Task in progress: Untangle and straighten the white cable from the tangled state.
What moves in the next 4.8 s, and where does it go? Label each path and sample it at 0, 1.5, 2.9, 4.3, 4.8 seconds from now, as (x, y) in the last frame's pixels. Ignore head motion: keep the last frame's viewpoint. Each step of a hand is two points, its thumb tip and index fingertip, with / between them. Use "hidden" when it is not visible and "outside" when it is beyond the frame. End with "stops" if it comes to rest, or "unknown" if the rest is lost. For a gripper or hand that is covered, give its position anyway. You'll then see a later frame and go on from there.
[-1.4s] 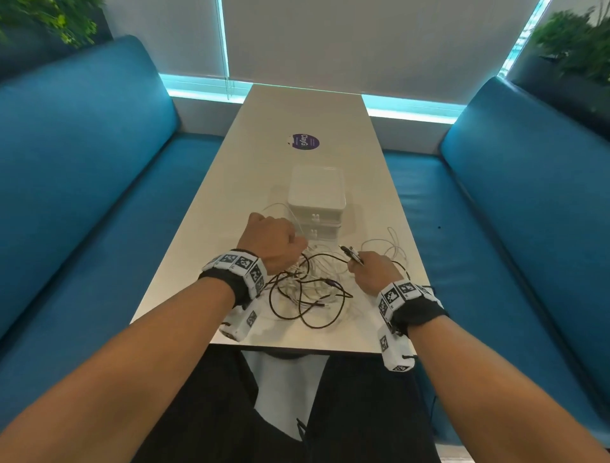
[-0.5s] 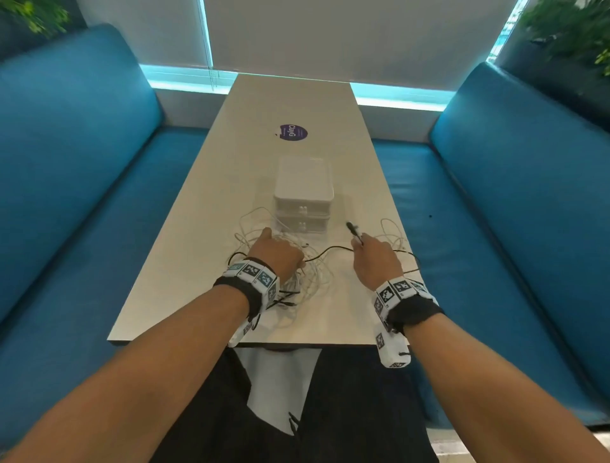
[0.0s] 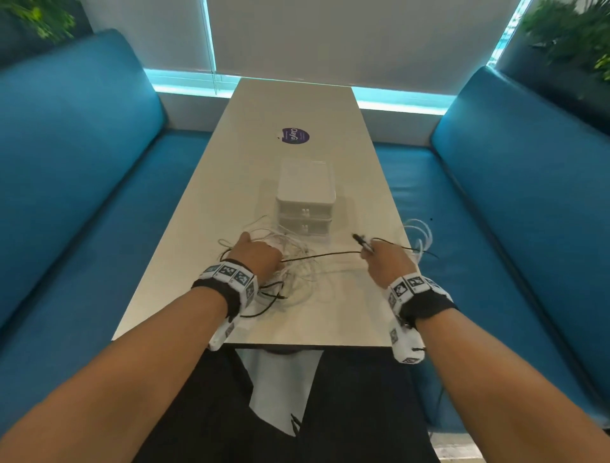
tangled white cable: (289, 263) (311, 276) (293, 279) (252, 244) (252, 244)
looped black cable: (264, 296) (282, 299) (262, 289) (218, 265) (218, 265)
bunch of black and white cables with plugs: (364, 243) (340, 247) (368, 243) (357, 242) (379, 258)
left hand: (282, 258)/(277, 261) (295, 261)/(288, 262) (283, 255)/(277, 249) (321, 274)/(320, 280) (308, 271)/(319, 255)
right hand: (366, 252)/(368, 259) (343, 255)/(335, 263) (371, 253)/(369, 260) (356, 247)/(352, 234) (390, 271)/(386, 276)

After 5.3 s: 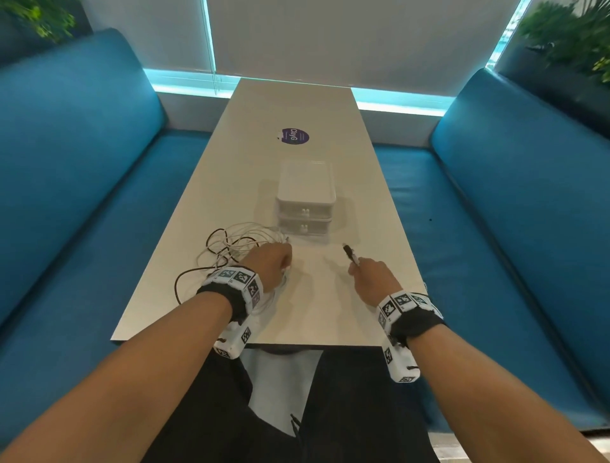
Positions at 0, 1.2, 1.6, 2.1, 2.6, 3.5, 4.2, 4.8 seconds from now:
bunch of black and white cables with plugs: (352, 255) (320, 250) (312, 258) (336, 245) (344, 241) (327, 252) (357, 255) (326, 258)
left hand: (272, 269)/(284, 269) (288, 261)/(285, 259) (300, 260)/(295, 252) (321, 276)/(310, 278) (304, 276)/(300, 285) (314, 272)/(315, 279) (299, 265)/(297, 271) (316, 269)/(312, 275)
right hand: (355, 263)/(355, 274) (318, 257)/(310, 270) (303, 273)/(311, 285) (329, 260)/(332, 271) (343, 249)/(339, 260) (327, 267)/(319, 272) (360, 262)/(364, 270) (327, 267)/(324, 279)

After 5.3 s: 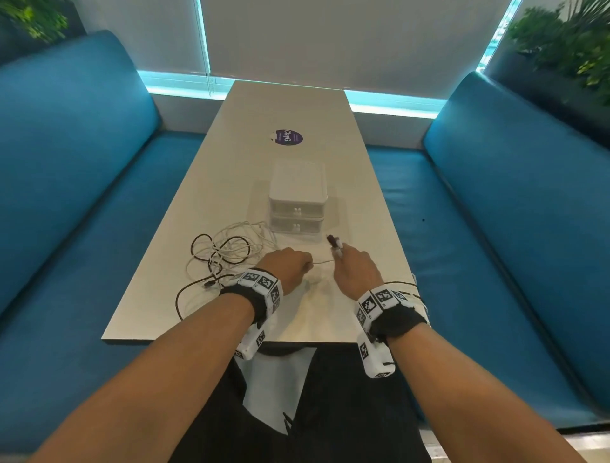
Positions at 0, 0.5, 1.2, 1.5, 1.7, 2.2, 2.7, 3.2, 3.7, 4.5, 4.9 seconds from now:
tangled white cable: (240, 245) (236, 242) (227, 245) (227, 246) (234, 247) (222, 251) (228, 254) (193, 252) (199, 254) (225, 252) (228, 255)
bunch of black and white cables with plugs: (335, 245) (356, 254) (363, 256) (343, 244) (315, 263) (352, 252) (313, 262) (381, 249) (335, 255) (332, 258) (328, 242)
left hand: (308, 261)/(306, 266) (295, 265)/(283, 275) (290, 267)/(277, 273) (300, 272)/(292, 278) (309, 272)/(304, 277) (288, 267)/(288, 275) (300, 266)/(301, 274) (265, 265)/(270, 267) (287, 247)/(288, 247) (291, 264)/(291, 266) (307, 251)/(298, 262)
right hand: (335, 250)/(337, 256) (358, 262)/(361, 270) (363, 266)/(364, 274) (342, 251)/(343, 256) (317, 271)/(319, 276) (361, 263)/(360, 268) (316, 272)/(317, 272) (388, 263)/(389, 266) (337, 267)/(336, 276) (334, 271)/(328, 278) (321, 253)/(316, 263)

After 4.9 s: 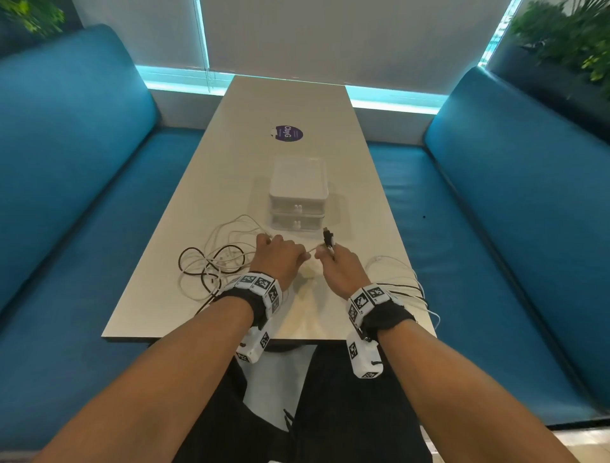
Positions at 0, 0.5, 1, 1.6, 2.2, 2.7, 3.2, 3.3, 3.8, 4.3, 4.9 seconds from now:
tangled white cable: (229, 252) (232, 253) (237, 251) (238, 246) (235, 248) (241, 250) (240, 249) (241, 248) (236, 250) stops
looped black cable: (212, 266) (212, 266) (212, 266) (248, 287) (215, 258) stops
bunch of black and white cables with plugs: (329, 240) (326, 237) (329, 234) (318, 251) (324, 246) (331, 249) (327, 242) (317, 248) (344, 245) (328, 250) (319, 254)
left hand: (308, 249)/(298, 260) (310, 261)/(306, 258) (306, 267)/(301, 265) (290, 265)/(294, 263) (288, 265)/(283, 260) (292, 271)/(294, 266) (301, 266)/(302, 267) (300, 265)/(307, 262) (297, 261)/(291, 264) (296, 260)/(291, 261) (306, 259)/(299, 264)
right hand: (322, 250)/(317, 261) (317, 241)/(316, 254) (326, 240)/(324, 253) (325, 260)/(327, 256) (328, 256)/(331, 257) (342, 257)/(344, 255) (328, 252)/(331, 256) (320, 255)/(323, 263) (354, 254)/(352, 254) (336, 260)/(336, 262) (321, 265)/(319, 267)

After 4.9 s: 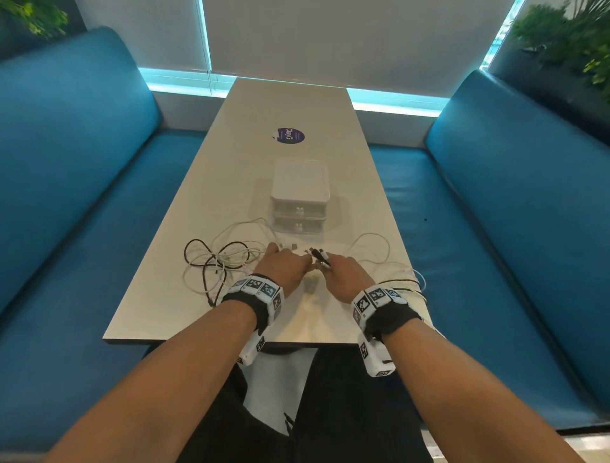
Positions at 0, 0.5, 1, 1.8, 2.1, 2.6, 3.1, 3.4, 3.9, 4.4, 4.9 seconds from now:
tangled white cable: (236, 254) (228, 256) (230, 257) (220, 255) (211, 254) (229, 249) (254, 255) (262, 268) (262, 271) (250, 271) (274, 269)
looped black cable: (215, 262) (215, 262) (215, 262) (215, 262) (204, 259) (218, 244) (249, 262) (250, 286) (250, 291) (240, 293) (268, 293)
bunch of black and white cables with plugs: (320, 257) (354, 249) (324, 263) (366, 258) (356, 252) (333, 253) (320, 260) (318, 261) (317, 261) (315, 263) (312, 262)
left hand: (308, 262)/(300, 266) (291, 260)/(288, 266) (306, 265)/(298, 271) (293, 249)/(293, 242) (261, 247)/(266, 230) (273, 261)/(287, 263) (239, 246)/(241, 244) (255, 242)/(263, 253) (250, 265)/(267, 255) (214, 261)/(226, 259) (272, 280)/(246, 290)
right hand: (322, 267)/(320, 269) (359, 259)/(360, 262) (331, 271)/(332, 272) (384, 269)/(381, 272) (365, 259)/(365, 264) (334, 262)/(336, 270) (321, 269)/(324, 275) (319, 270)/(322, 277) (317, 270)/(323, 276) (317, 273)/(322, 278) (311, 273)/(317, 281)

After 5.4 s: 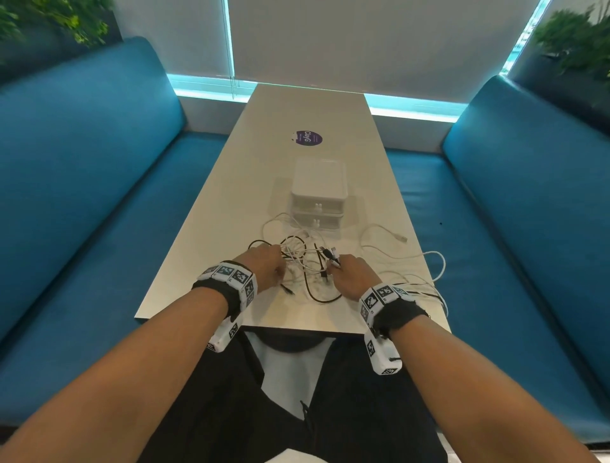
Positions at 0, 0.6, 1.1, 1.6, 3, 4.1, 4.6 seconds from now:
tangled white cable: (298, 253) (310, 257) (320, 264) (322, 266) (315, 263) (313, 264) (320, 262)
looped black cable: (311, 269) (323, 269) (334, 271) (336, 274) (329, 285) (337, 277) (339, 276)
bunch of black and white cables with plugs: (331, 256) (338, 244) (343, 235) (340, 232) (330, 233) (356, 210) (340, 224)
left hand: (277, 280)/(279, 279) (305, 262)/(300, 260) (330, 243)/(310, 258) (325, 245)/(321, 259) (314, 255)/(317, 257) (329, 242)/(314, 250) (328, 236)/(323, 243)
right hand: (329, 261)/(336, 272) (336, 252)/(338, 257) (338, 240)/(333, 259) (329, 235)/(329, 255) (324, 239)/(330, 258) (349, 213)/(338, 224) (333, 234)/(333, 247)

